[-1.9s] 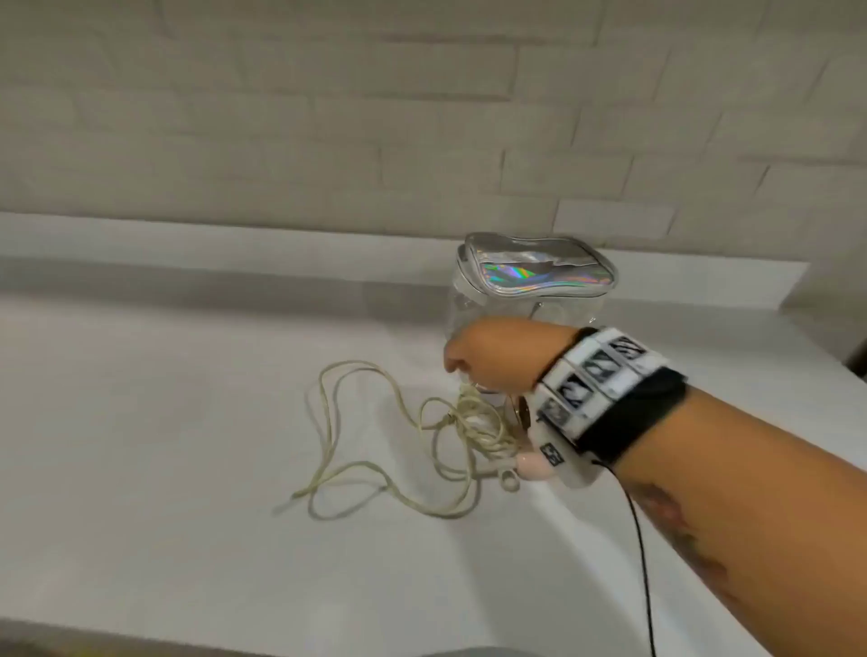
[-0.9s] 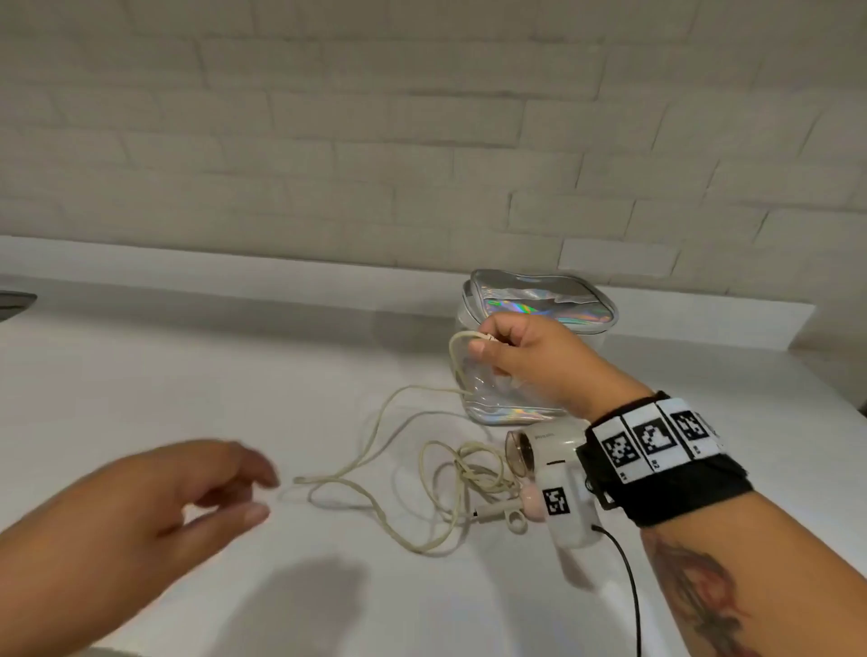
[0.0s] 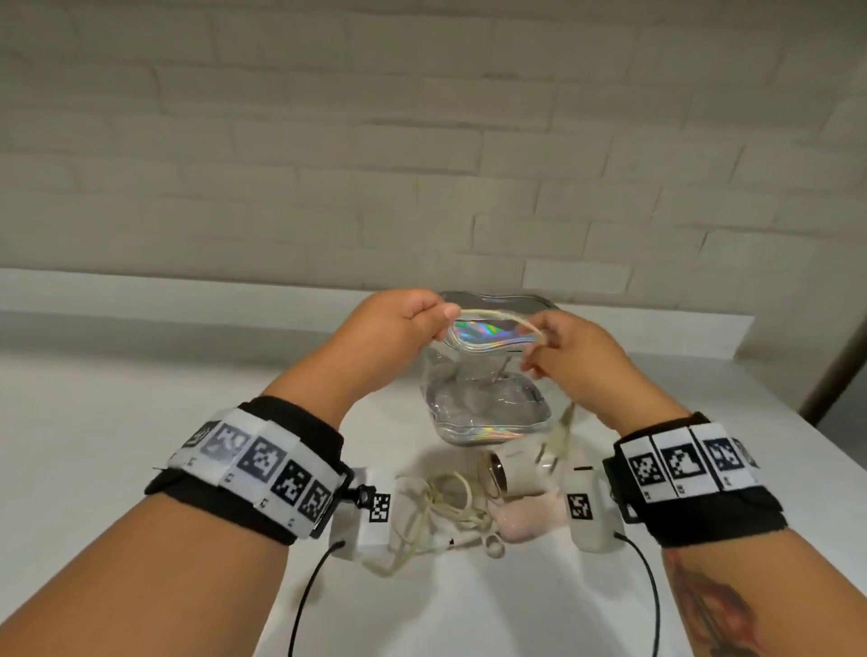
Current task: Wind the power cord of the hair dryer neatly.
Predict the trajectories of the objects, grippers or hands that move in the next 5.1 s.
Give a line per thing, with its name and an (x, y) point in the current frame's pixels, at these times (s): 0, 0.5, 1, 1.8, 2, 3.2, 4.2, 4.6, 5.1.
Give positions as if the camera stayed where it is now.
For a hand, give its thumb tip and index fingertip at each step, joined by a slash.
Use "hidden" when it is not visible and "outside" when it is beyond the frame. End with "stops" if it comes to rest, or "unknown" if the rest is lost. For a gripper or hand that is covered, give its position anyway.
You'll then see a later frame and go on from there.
cream power cord: (490, 316) (492, 285) (463, 488) (455, 464) (453, 464) (470, 328) (468, 354) (449, 394) (443, 367)
left hand: (459, 306)/(441, 340) (436, 291)/(427, 318) (483, 291)/(503, 316) (480, 305)/(469, 335) (479, 304)/(467, 335) (442, 339)/(431, 365) (474, 412)/(471, 381) (436, 382)/(443, 374) (356, 341)/(373, 331)
right hand: (536, 350)/(518, 334) (547, 273)/(548, 305) (476, 252)/(484, 286) (509, 277)/(510, 304) (489, 264)/(487, 273) (521, 263)/(521, 270) (474, 283)/(486, 292) (458, 329)/(478, 311) (513, 354)/(539, 367)

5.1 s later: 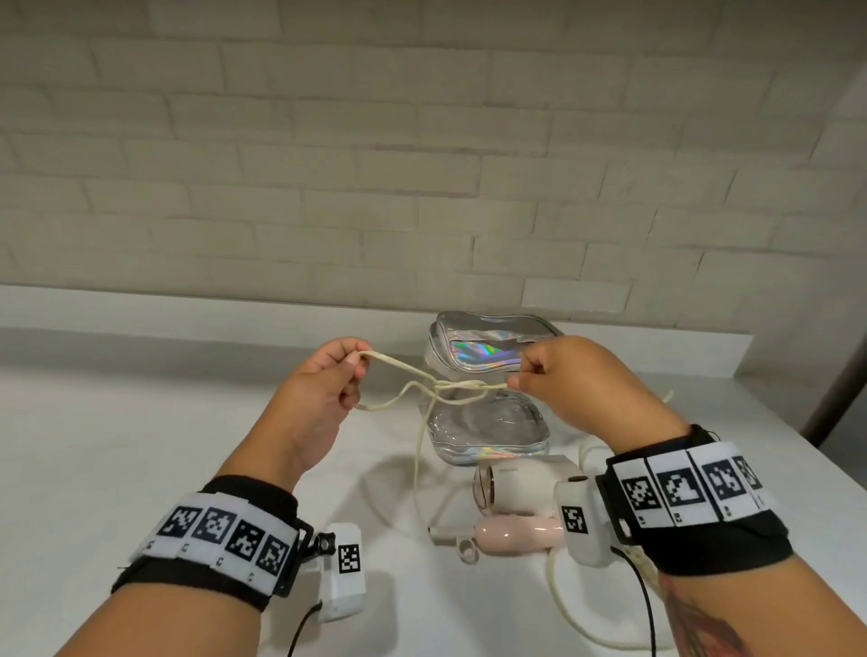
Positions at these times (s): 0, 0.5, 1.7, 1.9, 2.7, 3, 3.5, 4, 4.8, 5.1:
cream power cord: (440, 389) (429, 389) (428, 393) (449, 411) (430, 387) (435, 455) (440, 356) (465, 448) (452, 419) (467, 406)
left hand: (355, 363)/(372, 353) (414, 414)/(426, 372) (410, 371)/(437, 315) (391, 389)/(437, 363) (325, 282)/(340, 293) (440, 375)/(466, 316) (340, 345)/(355, 353) (493, 360)/(491, 381) (466, 340)/(439, 360) (354, 272)/(360, 310)
right hand: (509, 376)/(535, 389) (487, 369)/(486, 388) (457, 389)/(460, 406) (467, 350)/(455, 365) (466, 419)/(495, 453) (463, 399)/(475, 422) (505, 393)/(533, 420) (470, 379)/(473, 396) (468, 367)/(487, 393) (473, 394)/(485, 409)

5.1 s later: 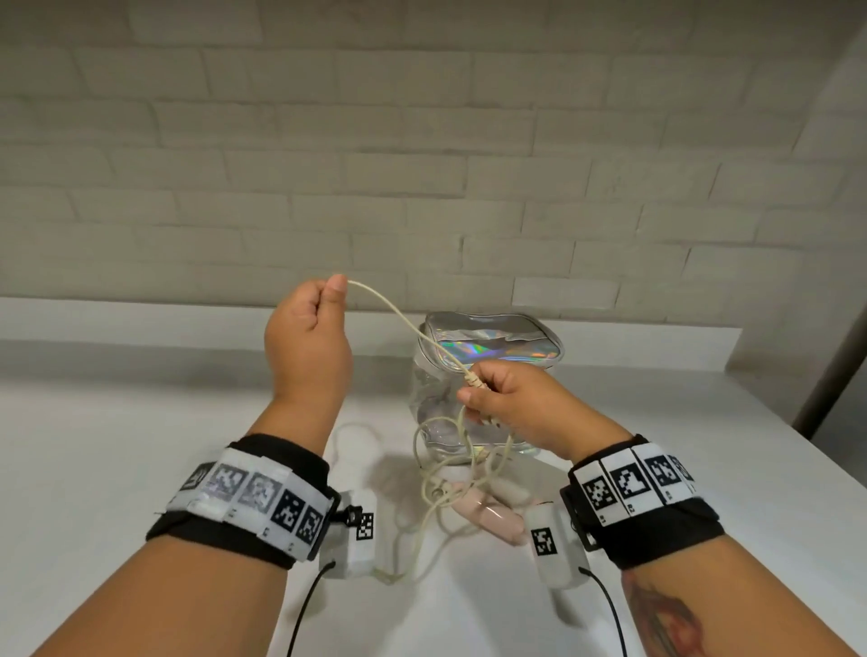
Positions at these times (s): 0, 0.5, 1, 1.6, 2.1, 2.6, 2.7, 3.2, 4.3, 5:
cream power cord: (454, 406) (443, 430) (459, 397) (468, 378) (428, 392) (433, 410) (445, 385) (402, 416) (407, 338) (420, 339)
pink and white hair dryer: (501, 499) (501, 499) (501, 499) (501, 499) (525, 480) (514, 485) (505, 504) stops
left hand: (336, 276)/(345, 313) (304, 344)/(307, 353) (472, 457)/(439, 441) (429, 372)/(431, 383) (348, 382)/(360, 398) (458, 379)/(470, 370) (448, 402)/(448, 414) (410, 341)/(400, 366) (401, 342)/(397, 365) (399, 386)/(392, 408)
right hand: (460, 394)/(472, 408) (540, 374)/(510, 346) (531, 323)/(511, 264) (475, 383)/(469, 393) (546, 368)/(531, 374) (480, 320)/(465, 334) (516, 291)/(501, 304) (501, 402)/(490, 301) (469, 365)/(479, 243) (521, 272)/(515, 300)

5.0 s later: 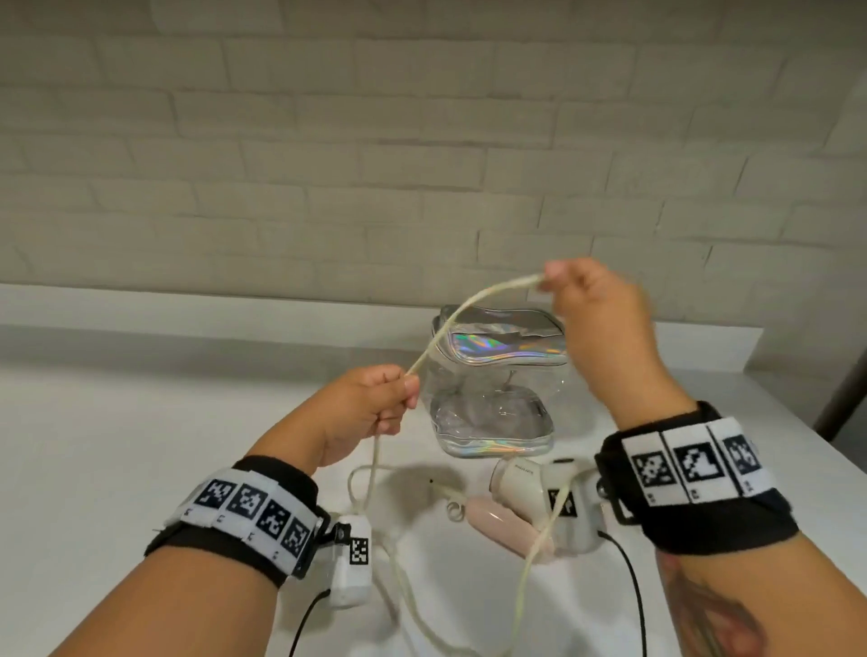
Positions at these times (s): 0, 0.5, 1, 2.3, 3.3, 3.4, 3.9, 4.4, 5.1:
cream power cord: (440, 332) (416, 474) (446, 337) (461, 558) (477, 389) (499, 398) (493, 439) (451, 407) (486, 349)
pink and white hair dryer: (522, 505) (522, 505) (522, 505) (521, 461) (429, 463) (418, 485) (434, 519) (432, 499) (385, 478)
left hand: (418, 379)/(410, 401) (437, 361)/(438, 341) (406, 360)/(401, 382) (454, 423)/(444, 441) (464, 343)/(439, 381) (446, 342)/(423, 382) (450, 378)/(488, 355) (431, 359)/(400, 274) (457, 349)/(456, 312)
right hand: (545, 266)/(538, 294) (468, 392)/(416, 314) (536, 304)/(525, 273) (503, 518)/(479, 522) (481, 328)/(497, 340) (512, 324)/(527, 332) (495, 342)/(505, 378) (451, 428)/(456, 454) (507, 347)/(500, 362)

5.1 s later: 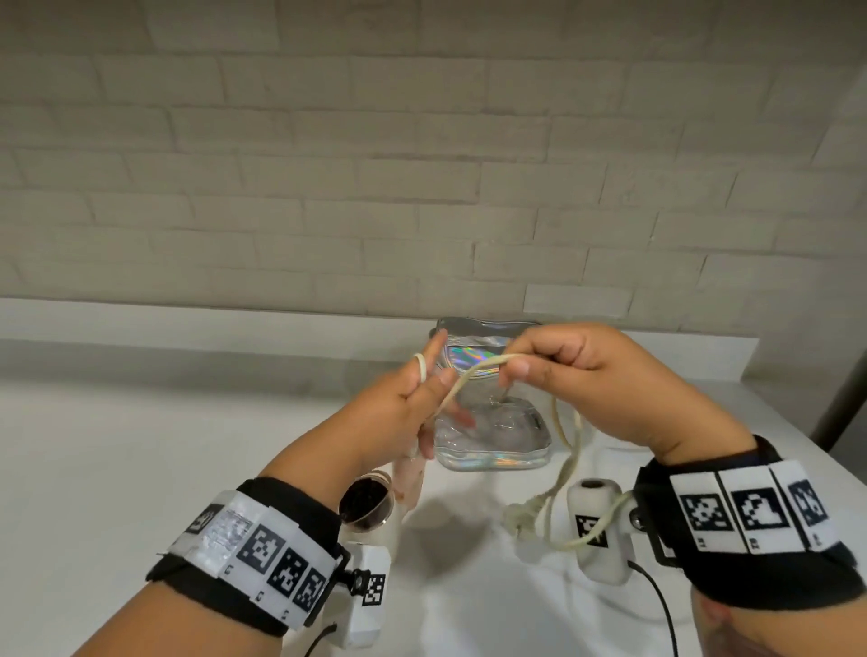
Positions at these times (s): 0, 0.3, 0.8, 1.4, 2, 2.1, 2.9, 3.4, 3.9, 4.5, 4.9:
cream power cord: (481, 366) (465, 384) (413, 410) (462, 386) (437, 386) (420, 382) (422, 403) (402, 393) (390, 405) (426, 389) (397, 374)
pink and white hair dryer: (379, 501) (383, 520) (390, 511) (404, 511) (426, 533) (432, 543) (407, 517) (415, 549) (421, 524) (429, 570) (424, 534)
left hand: (452, 366)/(451, 327) (485, 415)/(502, 461) (409, 351)/(434, 319) (397, 347)/(419, 325) (475, 392)/(515, 402) (448, 370)/(489, 359) (435, 336)/(484, 391) (422, 357)/(464, 351) (409, 349)/(414, 331) (460, 392)/(488, 440) (429, 348)/(444, 330)
right hand: (502, 366)/(495, 381) (482, 343)/(488, 352) (419, 435)/(418, 445) (491, 390)/(485, 406) (423, 376)/(416, 409) (436, 408)/(421, 426) (444, 373)/(449, 374) (422, 395)/(411, 416) (435, 431)/(445, 449) (420, 346)/(420, 359) (411, 432)/(405, 453)

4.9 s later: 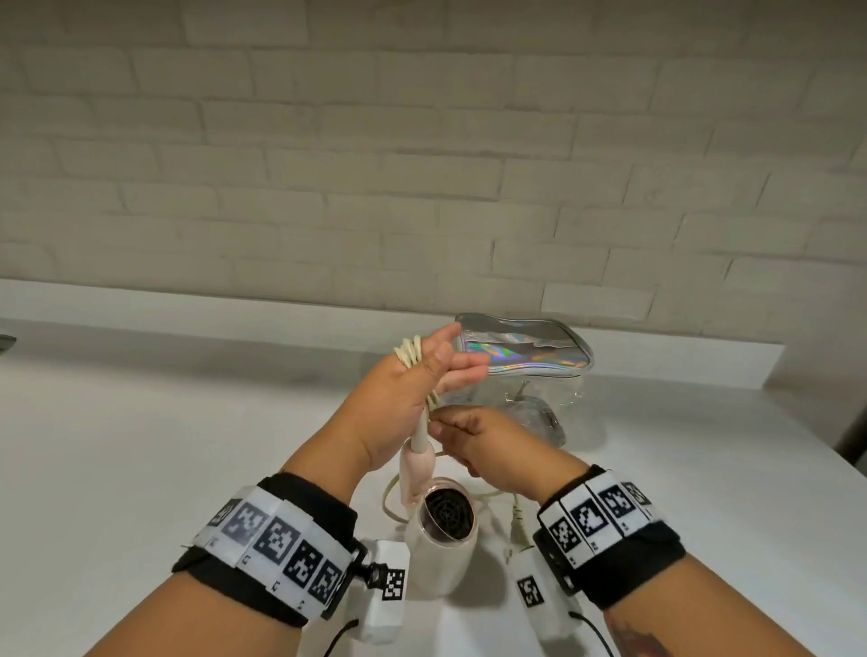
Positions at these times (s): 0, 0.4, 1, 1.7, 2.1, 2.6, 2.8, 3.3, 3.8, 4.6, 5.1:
cream power cord: (416, 366) (388, 380) (448, 370) (387, 346) (419, 366) (421, 377) (400, 359) (425, 382) (447, 402) (450, 404) (443, 402)
pink and white hair dryer: (439, 524) (413, 505) (408, 533) (426, 512) (406, 516) (417, 553) (418, 532) (413, 533) (429, 568) (442, 553) (441, 547)
left hand: (450, 341)/(464, 324) (391, 322)/(404, 303) (488, 391)/(502, 411) (420, 320)/(410, 287) (465, 366)/(478, 352) (453, 399)/(501, 363) (447, 358)/(442, 302) (464, 418)/(477, 404) (474, 432)/(469, 443) (438, 361)/(442, 383) (433, 352)/(437, 381)
right hand: (428, 425)/(422, 445) (485, 445)/(479, 467) (483, 335)/(479, 340) (421, 430)/(430, 448) (475, 379)/(479, 385) (428, 400)/(410, 389) (422, 439)/(428, 457) (484, 370)/(447, 366) (459, 389)/(439, 393) (472, 367)/(453, 385) (446, 395)/(444, 383)

